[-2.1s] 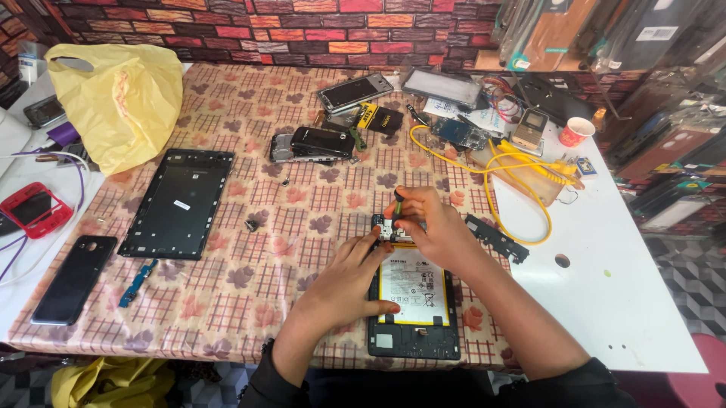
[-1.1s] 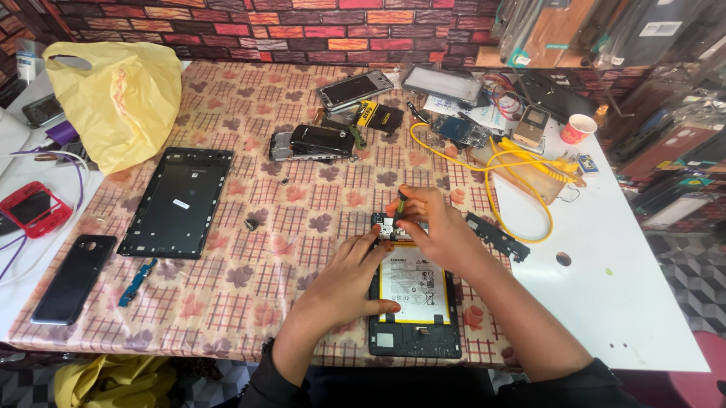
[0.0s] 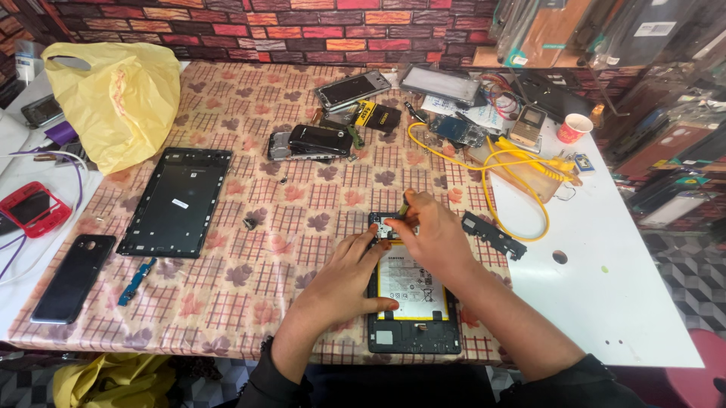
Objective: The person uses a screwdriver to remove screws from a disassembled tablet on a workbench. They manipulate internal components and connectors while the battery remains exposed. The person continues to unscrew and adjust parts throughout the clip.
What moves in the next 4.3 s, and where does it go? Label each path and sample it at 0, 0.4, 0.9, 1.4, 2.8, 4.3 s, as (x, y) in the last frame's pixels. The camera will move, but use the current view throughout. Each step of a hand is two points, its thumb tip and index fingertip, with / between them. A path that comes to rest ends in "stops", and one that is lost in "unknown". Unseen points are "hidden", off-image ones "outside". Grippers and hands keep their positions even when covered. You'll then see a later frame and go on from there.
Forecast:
small black and yellow-green screwdriver: (404, 210) (402, 204) (396, 209) (396, 208) (460, 239) (460, 239)
right hand: (390, 225)/(410, 197) (403, 220)/(412, 187) (397, 223)/(404, 194) (390, 221)/(404, 195) (447, 196)/(446, 189) (442, 202)/(434, 197)

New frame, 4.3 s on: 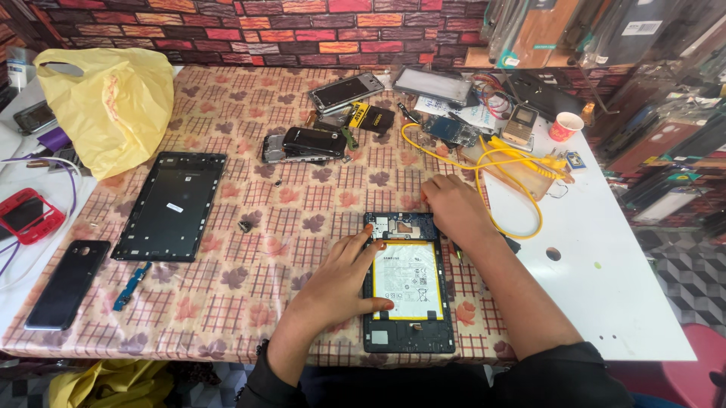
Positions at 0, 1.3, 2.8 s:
left hand: (390, 310)/(378, 243) (390, 311)/(378, 242) (415, 291)/(399, 244)
right hand: (438, 203)/(431, 198) (427, 220)/(425, 210) (419, 238)/(422, 227)

